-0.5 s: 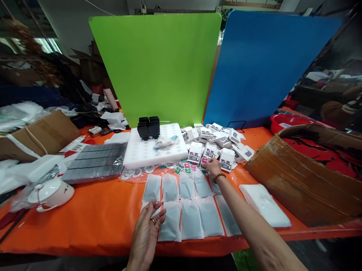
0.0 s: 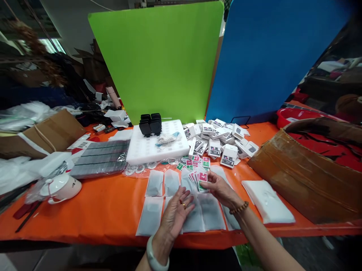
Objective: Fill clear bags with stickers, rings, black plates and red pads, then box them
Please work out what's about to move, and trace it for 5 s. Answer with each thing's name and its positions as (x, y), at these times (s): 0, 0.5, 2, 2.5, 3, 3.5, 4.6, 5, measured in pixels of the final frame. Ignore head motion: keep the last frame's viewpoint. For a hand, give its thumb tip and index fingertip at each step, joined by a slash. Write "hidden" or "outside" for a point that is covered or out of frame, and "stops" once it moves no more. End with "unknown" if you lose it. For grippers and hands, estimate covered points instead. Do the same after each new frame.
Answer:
stack of pink and green stickers: (199, 181) (192, 204) (193, 207) (188, 209) (188, 209) (184, 208) (173, 210) (166, 218)
pink and green sticker: hidden hidden hidden (201, 203) (205, 184) stops
pink and green sticker: hidden hidden hidden hidden hidden hidden (175, 207) (173, 190)
right hand: (201, 182)/(202, 178) (195, 206)/(197, 198) (220, 177)/(221, 177) (199, 197)/(203, 204) (204, 179)/(204, 177) (192, 191)/(196, 194) (179, 187)/(182, 188) (172, 185)/(174, 184)

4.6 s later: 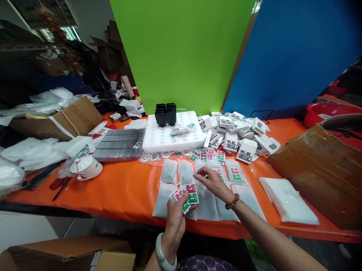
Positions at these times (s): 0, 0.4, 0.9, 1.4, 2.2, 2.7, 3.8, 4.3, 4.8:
stack of pink and green stickers: (185, 197) (177, 204) (176, 203) (170, 203) (162, 205) (158, 206) (165, 208) (209, 209) (224, 212)
pink and green sticker: (192, 193) (187, 179) (186, 173) stops
pink and green sticker: hidden hidden hidden (178, 198) (174, 199) (172, 197) (169, 172) stops
pink and green sticker: hidden hidden hidden hidden hidden hidden (177, 202) (248, 202) (249, 203)
left hand: (191, 190)/(191, 191) (184, 194)/(184, 194) (180, 197)/(178, 193) (174, 196)/(174, 192) (169, 196)/(167, 194) (166, 196)/(166, 195) (174, 200)/(171, 197) (218, 204)/(210, 199) (233, 205)/(223, 198)
right hand: (195, 176)/(197, 177) (187, 173)/(189, 173) (187, 170)/(186, 167) (172, 193)/(178, 192) (168, 191)/(174, 188) (169, 187)/(175, 188) (176, 195)/(181, 194) (246, 195)/(251, 197) (246, 201)/(245, 197)

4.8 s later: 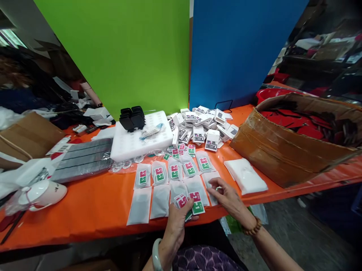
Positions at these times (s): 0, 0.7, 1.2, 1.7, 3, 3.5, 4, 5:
stack of pink and green stickers: (189, 204) (177, 209) (170, 213) (163, 212) (157, 214) (139, 224) (141, 225) (112, 244)
pink and green sticker: (196, 202) (196, 195) stops
pink and green sticker: hidden hidden (177, 213) (172, 210) (176, 200) stops
pink and green sticker: hidden hidden hidden hidden hidden hidden (144, 224) (139, 212)
left hand: (194, 196)/(190, 191) (183, 204)/(182, 201) (179, 210)/(179, 206) (172, 209)/(170, 202) (160, 210)/(159, 204) (142, 214)/(145, 211) (146, 217)/(148, 212) (116, 231)/(122, 229)
right hand: (208, 189)/(209, 185) (198, 190)/(196, 186) (175, 205)/(180, 207) (171, 208)/(175, 205) (170, 198)/(171, 193) (160, 198)/(159, 197) (149, 207)/(152, 205) (142, 202)/(143, 204)

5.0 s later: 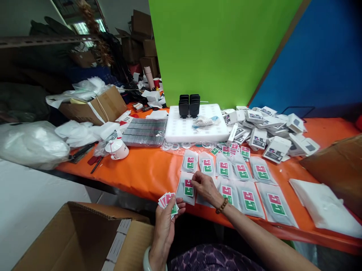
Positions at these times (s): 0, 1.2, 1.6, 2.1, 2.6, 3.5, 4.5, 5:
stack of pink and green stickers: (169, 204) (248, 149) (240, 149) (240, 149) hidden hidden hidden hidden
left hand: (178, 195)/(176, 197) (213, 191)/(206, 184) (197, 166)/(192, 164) (191, 155)/(188, 152) (187, 155)/(186, 151) (188, 146)/(188, 137) (188, 137)/(186, 137) (187, 142)/(189, 137)
right hand: (193, 181)/(195, 184) (249, 147)/(248, 148) (246, 143)/(247, 142) (246, 139)/(248, 141) (198, 142)/(197, 142) (197, 125)/(197, 126) stops

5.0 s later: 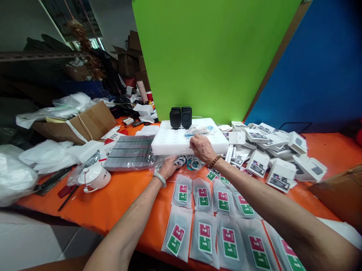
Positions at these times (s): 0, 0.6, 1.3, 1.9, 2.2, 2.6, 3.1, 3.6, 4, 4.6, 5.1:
stack of white and teal rings: (178, 162) (185, 184) (242, 269) outside outside outside outside outside outside outside outside
white printed ring: hidden hidden hidden hidden hidden hidden hidden outside outside (179, 254) (178, 238)
left hand: (180, 166)/(182, 160) (192, 183)/(187, 174) (242, 243)/(246, 242) outside/(257, 254) outside/(251, 262) outside outside outside outside outside outside
right hand: (191, 145)/(191, 147) (192, 161)/(192, 161) (253, 255)/(242, 245) outside/(278, 268) outside (211, 254)/(207, 254) (179, 248)/(176, 242) (180, 246)/(176, 243) outside (177, 250)/(184, 248) (181, 228)/(180, 228)

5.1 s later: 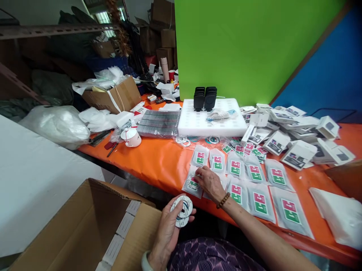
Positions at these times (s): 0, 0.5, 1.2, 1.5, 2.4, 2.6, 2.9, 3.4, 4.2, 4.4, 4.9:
stack of white and teal rings: (181, 211) (196, 210) (199, 211) (201, 211) (220, 211) (225, 211) (232, 209) (236, 213) (255, 214) (261, 217) (264, 217)
white printed ring: hidden (199, 205) (218, 187) (215, 189) (216, 185) stops
white printed ring: hidden hidden hidden (205, 206) (239, 190) stops
teal ring: hidden hidden hidden hidden (223, 209) (230, 208) (241, 206) (270, 201) (269, 197) stops
white printed ring: hidden hidden hidden hidden hidden hidden hidden hidden (256, 212) (269, 215) (299, 206)
left hand: (185, 199)/(184, 196) (202, 200)/(200, 198) (205, 203)/(203, 202) (207, 203)/(205, 201) (229, 204)/(222, 201) (235, 204)/(227, 199) (245, 203)/(233, 198) (252, 205)/(241, 202) (270, 207)/(258, 206) (275, 210)/(263, 208) (280, 212)/(262, 208)
right hand: (197, 176)/(196, 176) (202, 197)/(206, 199) (220, 183)/(224, 185) (219, 180)/(220, 182) (246, 188)/(246, 188) (244, 186)/(242, 187) (249, 195)/(247, 198) (272, 196)/(273, 200) (265, 210)/(266, 213) (274, 210)/(276, 215) (306, 202)/(305, 206)

